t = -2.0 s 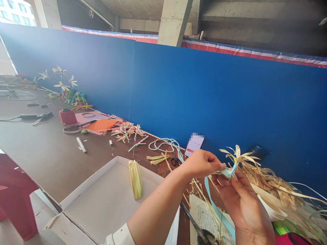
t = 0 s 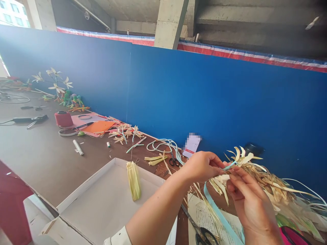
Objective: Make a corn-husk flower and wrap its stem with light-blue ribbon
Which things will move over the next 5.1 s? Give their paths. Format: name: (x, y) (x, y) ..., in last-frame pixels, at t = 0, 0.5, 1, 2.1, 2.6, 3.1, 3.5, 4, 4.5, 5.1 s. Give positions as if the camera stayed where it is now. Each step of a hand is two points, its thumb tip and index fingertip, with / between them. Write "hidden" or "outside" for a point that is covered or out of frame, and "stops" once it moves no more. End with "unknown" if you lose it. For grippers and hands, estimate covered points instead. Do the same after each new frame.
corn-husk flower sprig: (238, 161) (239, 163) (240, 162) (241, 163) (240, 163) (241, 162) (243, 164) stops
light-blue ribbon: (215, 206) (215, 207) (214, 206) (214, 206) (216, 208) (217, 208) (219, 211) (218, 208) (219, 209) (219, 211)
left hand: (226, 174)/(223, 169) (223, 171)/(222, 166) (224, 172)/(223, 168) (228, 168)/(228, 164) (224, 167)/(228, 170) (223, 166)/(227, 168) (226, 168)/(229, 171) (229, 172)/(229, 171) (233, 172)/(233, 172) (233, 172)/(234, 172)
right hand: (231, 174)/(231, 166) (227, 173)/(228, 168) (227, 171)/(230, 168) (228, 172)/(230, 168) (229, 173)/(230, 170) (232, 173)/(232, 172) (237, 169)/(238, 170) (236, 168)/(240, 172) (237, 169)/(240, 171) (233, 172)/(235, 169)

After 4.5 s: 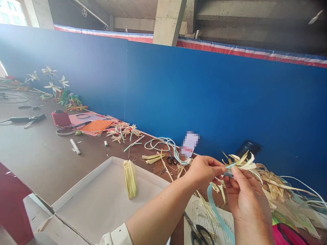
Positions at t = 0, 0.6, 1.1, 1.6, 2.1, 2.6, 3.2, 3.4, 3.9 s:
corn-husk flower sprig: (239, 163) (239, 163) (239, 164) (243, 167) (242, 169) (239, 168) (239, 168) (239, 166) (229, 161)
light-blue ribbon: (214, 206) (214, 209) (213, 209) (214, 211) (216, 213) (214, 212) (215, 211) (212, 207) (210, 200)
left hand: (228, 169)/(228, 170) (228, 170)/(230, 170) (229, 170)/(230, 171) (223, 169)/(227, 171) (224, 172)/(226, 175) (222, 168)/(226, 172) (224, 168)/(229, 171) (226, 166)/(229, 167) (218, 159)/(218, 160)

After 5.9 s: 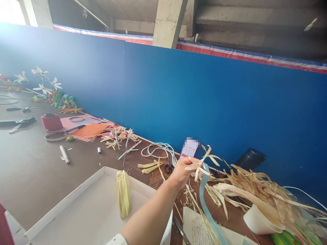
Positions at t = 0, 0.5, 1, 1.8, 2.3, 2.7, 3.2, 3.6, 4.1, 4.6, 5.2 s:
corn-husk flower sprig: (203, 161) (202, 162) (204, 163) (215, 169) (218, 171) (218, 172) (220, 173) (219, 173) (215, 165) (212, 161) (214, 161)
light-blue ribbon: (203, 201) (206, 210) (205, 207) (205, 206) (205, 209) (206, 207) (216, 208) (230, 214) (222, 195) (199, 196) (204, 200)
left hand: (202, 165)/(201, 164) (202, 166)/(202, 165) (204, 167)/(204, 166) (209, 169)/(207, 168) (211, 169)/(212, 168) (209, 167)/(212, 167) (207, 168)/(210, 168) (206, 170)/(209, 169) (204, 169)/(207, 167) (204, 167)/(204, 165) (208, 164)/(208, 164)

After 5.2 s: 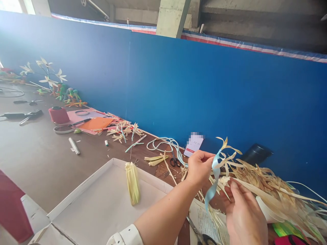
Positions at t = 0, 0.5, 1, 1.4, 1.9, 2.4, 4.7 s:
corn-husk flower sprig: (223, 154) (225, 157) (227, 160) (231, 162) (231, 162) (232, 162) (216, 153)
light-blue ribbon: (212, 191) (214, 190) (214, 193) (216, 196) (218, 192) (217, 196) (206, 182)
left hand: (217, 157)/(216, 157) (226, 162)/(219, 163) (222, 165)/(221, 164) (220, 167)/(225, 166) (215, 169)/(224, 167) (219, 170)/(229, 166) (215, 156)/(209, 161)
right hand: (232, 182)/(228, 177) (223, 164)/(222, 161) (225, 166)/(223, 168) (226, 168)/(226, 169) (226, 171)/(226, 172) (228, 172)/(227, 170) (211, 158)/(207, 157)

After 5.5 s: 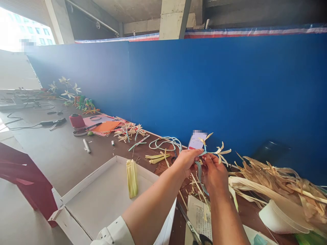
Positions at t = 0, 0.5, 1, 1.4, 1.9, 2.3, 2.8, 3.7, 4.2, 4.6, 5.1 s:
light-blue ribbon: (200, 178) (200, 176) (199, 177) (198, 179) (197, 181) (199, 183) (198, 182) (200, 185) stops
left hand: (205, 149)/(202, 154) (209, 150)/(207, 155) (206, 150)/(203, 153) (203, 151)/(202, 152) (206, 153)/(204, 154) (204, 155)/(202, 155) (206, 155)/(204, 155) (203, 154)/(201, 154) (202, 154)/(201, 153) stops

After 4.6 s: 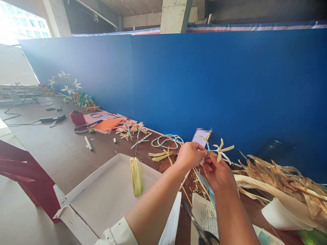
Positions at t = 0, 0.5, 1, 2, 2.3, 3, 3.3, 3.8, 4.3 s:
corn-husk flower sprig: (215, 148) (215, 148) (215, 149) (220, 152) (217, 152) (218, 151) (222, 153) stops
light-blue ribbon: (206, 184) (206, 184) (207, 187) (208, 189) (207, 189) (208, 190) (207, 191) (209, 192) (209, 195)
left hand: (206, 153)/(205, 151) (206, 153)/(207, 150) (206, 153)/(207, 150) (214, 155)/(210, 155) (212, 156)/(210, 156) (214, 157)/(211, 156) (216, 157)/(213, 158) (218, 155)/(213, 156) (215, 158)/(215, 155)
right hand: (210, 152)/(209, 154) (210, 154)/(209, 154) (210, 153)/(210, 153) (214, 160)/(215, 157) (214, 160)/(215, 158) (216, 160)/(215, 157) (215, 157)/(215, 157) (216, 157)/(214, 157) (215, 159)/(214, 158)

